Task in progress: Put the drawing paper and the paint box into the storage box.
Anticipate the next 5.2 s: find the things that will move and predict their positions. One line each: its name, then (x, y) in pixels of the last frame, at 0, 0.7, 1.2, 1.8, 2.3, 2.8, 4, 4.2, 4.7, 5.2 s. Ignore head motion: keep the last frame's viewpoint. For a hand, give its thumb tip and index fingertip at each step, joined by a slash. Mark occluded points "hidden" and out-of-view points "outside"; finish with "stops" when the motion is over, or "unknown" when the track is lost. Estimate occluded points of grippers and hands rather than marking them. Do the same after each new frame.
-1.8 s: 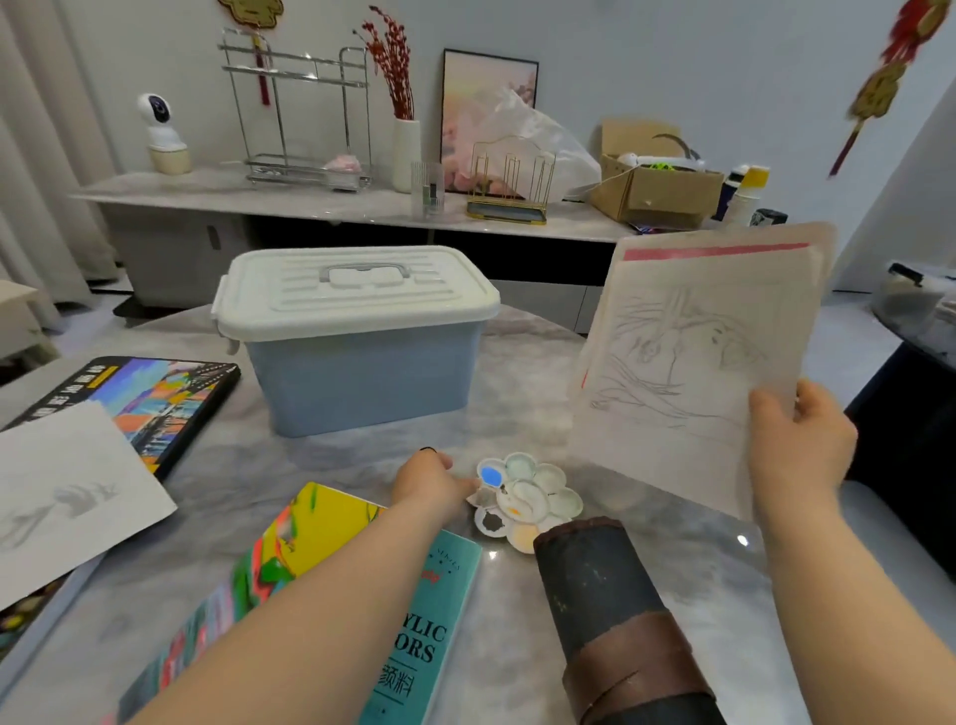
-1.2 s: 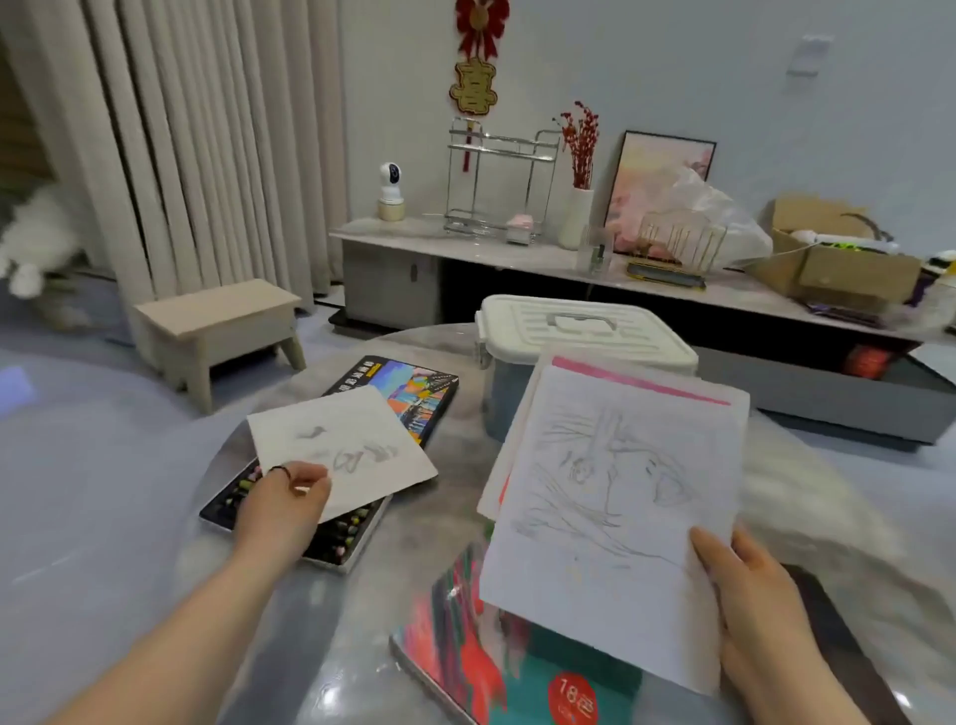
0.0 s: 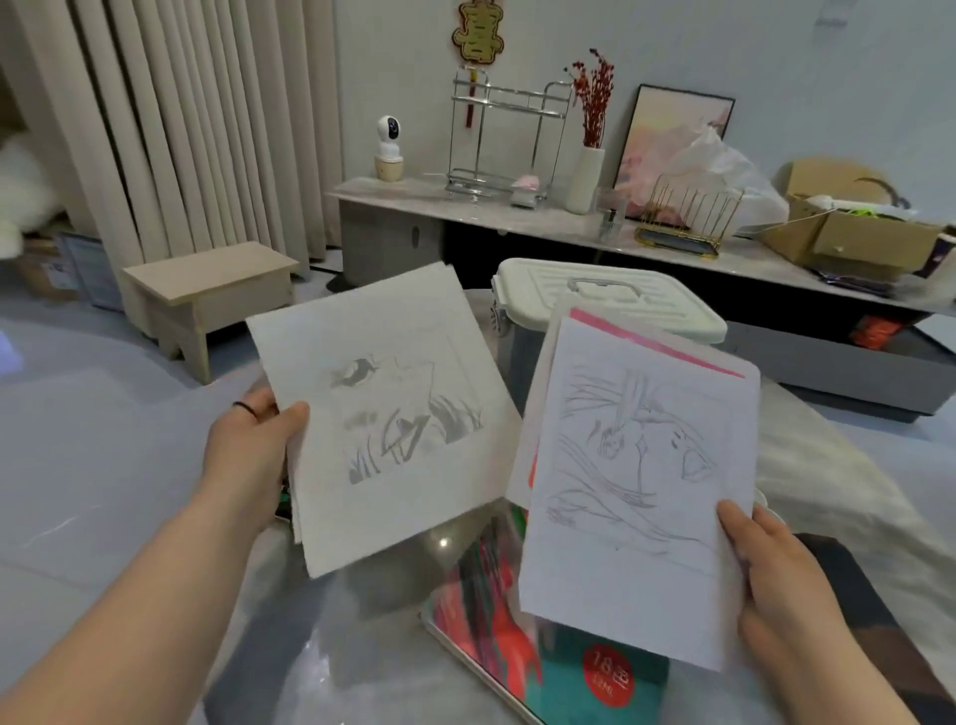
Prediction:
line-sketch papers with pink stripe: (639, 478) (563, 540) (585, 485) (562, 544) (580, 586) (573, 567) stops
shaded-sketch drawing papers: (388, 416) (457, 568) (457, 484) (456, 566) (562, 593) (462, 594) hidden hidden hidden hidden
black and yellow oil pastel box: (348, 426) (348, 426) (348, 426) (348, 426) (348, 426) (348, 426) (323, 445) (314, 451) (268, 458) (495, 528)
left hand: (303, 403)/(314, 381) (510, 500)/(510, 498) (530, 516)/(522, 486) (502, 513)/(507, 502) (495, 560)/(481, 521) (409, 499)/(412, 487) (154, 444)/(175, 450) (179, 444)/(201, 449) (129, 422)/(132, 422) (374, 531)/(373, 545)
right hand: (705, 502)/(692, 489) (635, 542)/(645, 494) (655, 530)/(666, 484) (657, 567)/(641, 555) (648, 662)/(657, 651) (674, 622)/(707, 574) (439, 387)/(461, 374) (440, 395)/(440, 397) (390, 411)/(424, 400) (556, 535)/(548, 516)

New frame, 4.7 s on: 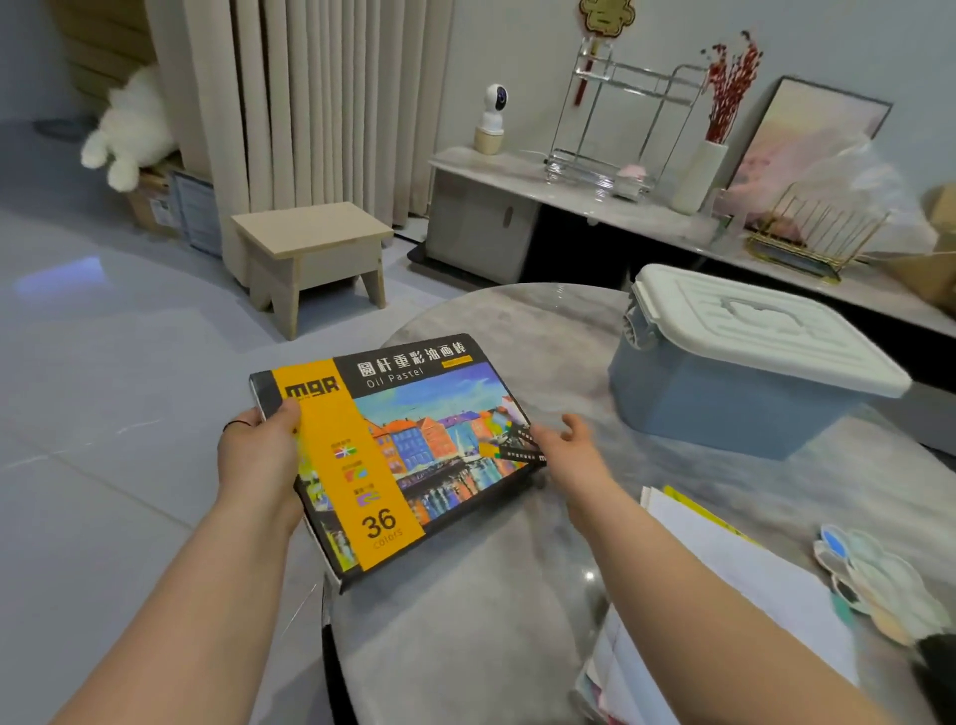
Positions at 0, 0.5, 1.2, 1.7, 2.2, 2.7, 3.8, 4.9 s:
black and yellow oil pastel box: (406, 448) (660, 573) (709, 642) (643, 618) (643, 608) stops
blue plastic storage box: (732, 396) (732, 396) (732, 396) (732, 396) (723, 402) (638, 411) (512, 423) (492, 370)
white lid with gray handle: (765, 326) (765, 326) (765, 326) (765, 326) (752, 326) (670, 328) (532, 323) (805, 332)
left hand: (292, 396)/(301, 399) (557, 567)/(565, 587) (652, 605)/(608, 557) (586, 530)/(555, 502) (718, 323)/(690, 351) (592, 325)/(573, 332) (456, 367)/(475, 310) (552, 346)/(534, 389)
right hand: (534, 420)/(558, 409) (741, 603)/(729, 578) (823, 691)/(815, 661) (750, 667)/(775, 625) (802, 634)/(826, 615) (798, 627)/(828, 622) (705, 417)/(707, 375) (925, 397)/(898, 396)

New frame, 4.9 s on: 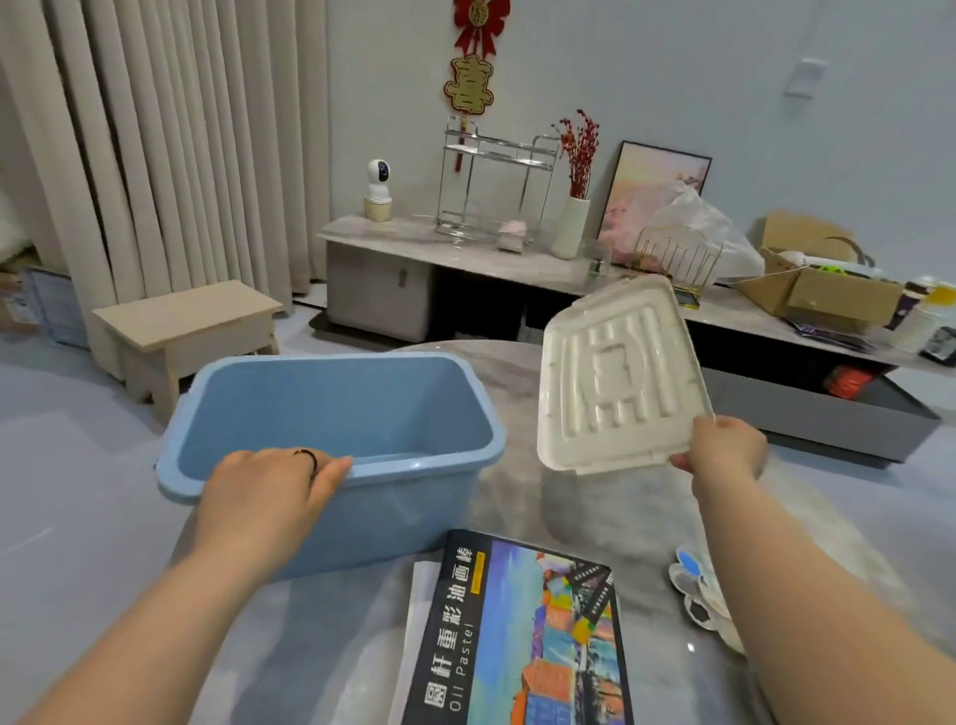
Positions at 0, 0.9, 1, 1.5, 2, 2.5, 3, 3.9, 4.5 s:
black and yellow oil pastel box: (523, 640) (523, 640) (523, 640) (523, 640) (523, 640) (523, 640) (523, 640) (523, 640) (496, 706)
blue plastic storage box: (336, 456) (343, 459) (340, 463) (323, 485) (312, 479) (311, 479) (320, 477) (336, 537) (333, 512)
white lid with gray handle: (620, 377) (593, 469) stops
blue crab-shaped palette: hidden (308, 507) (308, 507) (287, 494) (290, 491) (295, 535) stops
clear pack of small white tubes: hidden (405, 489) (405, 489) (405, 489) (405, 489) (390, 481) (374, 514) (393, 571) (393, 571)
left hand: (357, 438)/(346, 482) (368, 618)/(347, 573) (384, 655)/(363, 600) (334, 568)/(368, 521) (327, 560)/(360, 515) (333, 558)/(355, 513) (341, 558)/(359, 515) (367, 591)/(388, 551) (352, 567)/(370, 523)
right hand: (707, 426)/(688, 428) (631, 484)/(643, 460) (617, 437)/(603, 410) (349, 472)/(329, 436) (345, 463)/(331, 448) (402, 455)/(392, 423) (411, 496)/(413, 485) (614, 678)/outside (564, 679)/(580, 664)

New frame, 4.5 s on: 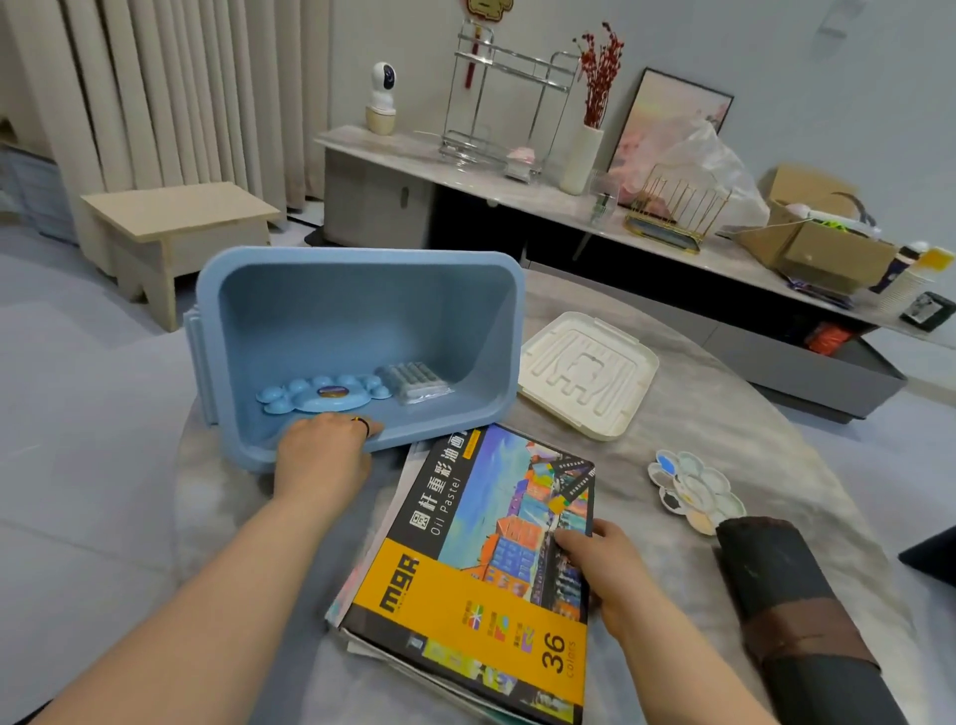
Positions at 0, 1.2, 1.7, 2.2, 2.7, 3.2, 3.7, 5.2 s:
line-sketch papers with pink stripe: (403, 486) (420, 462) (418, 431) (392, 495) (404, 421) hidden hidden hidden
white flower-shaped palette: (696, 490) (696, 490) (696, 490) (696, 490) (696, 490) (696, 490) (696, 490) (616, 404)
black and yellow oil pastel box: (485, 561) (480, 556) (480, 526) (417, 469) (421, 397) (445, 334) (437, 341) (435, 303)
teal acrylic paint box: (441, 691) (476, 703) (480, 645) (371, 578) (329, 483) (404, 387) (419, 356) (455, 319)
blue plastic storage box: (358, 356) (351, 345) (351, 345) (351, 345) (354, 309) (419, 354) (431, 353) (404, 386)
left hand: (365, 427)/(381, 394) (439, 492)/(426, 513) (440, 495)/(438, 470) (217, 356)/(238, 382) (250, 382)/(221, 332) (321, 372)/(301, 343) (304, 357)/(270, 357) (370, 351)/(372, 302)
right hand: (550, 531)/(564, 527) (568, 532)/(562, 556) (540, 532)/(564, 496) (472, 472)/(449, 471) (446, 405)/(448, 403) (449, 333)/(465, 355) (432, 321)/(453, 350) (657, 434)/(653, 433)

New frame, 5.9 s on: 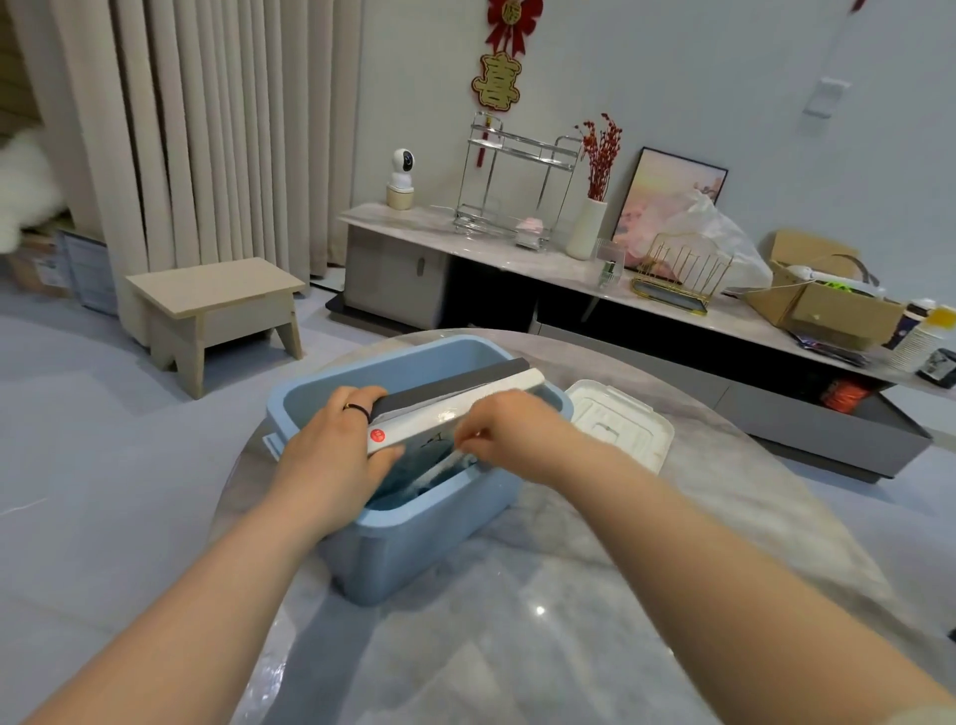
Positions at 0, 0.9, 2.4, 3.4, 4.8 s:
black and yellow oil pastel box: (445, 387) (489, 459) (454, 478) stops
teal acrylic paint box: (441, 422) (492, 482) (464, 502) stops
black roll-up case with brown strap: (813, 665) (813, 665) (746, 535) (426, 438) (488, 430)
left hand: (402, 428)/(385, 371) (427, 475)/(443, 433) (583, 477)/(567, 428) (419, 487)/(414, 446) (571, 454)/(576, 413)
right hand: (465, 432)/(454, 441) (515, 499)/(517, 444) (743, 523)/(763, 505) (448, 459)/(425, 393) (620, 508)/(625, 517)

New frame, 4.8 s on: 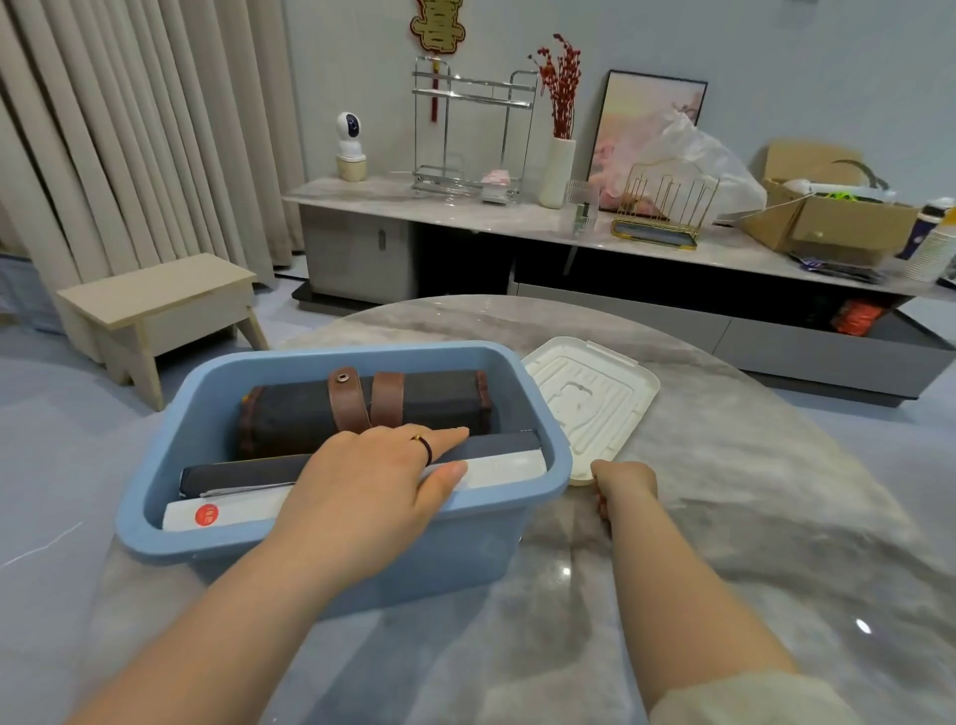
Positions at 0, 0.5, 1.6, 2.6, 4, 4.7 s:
white lid with gray handle: (586, 404) (618, 424) (401, 490) (412, 474) (504, 416) (579, 363)
left hand: (477, 431)/(491, 377) (509, 531)/(496, 402) (167, 448)/(171, 424) (204, 522)/(187, 486) (355, 383)/(341, 378) (450, 322)/(441, 320)
right hand: (594, 476)/(597, 486) (655, 483)/(640, 469) (522, 640)/(549, 513) (586, 506)/(616, 492) (682, 423)/(686, 405) (738, 389)/(752, 374)

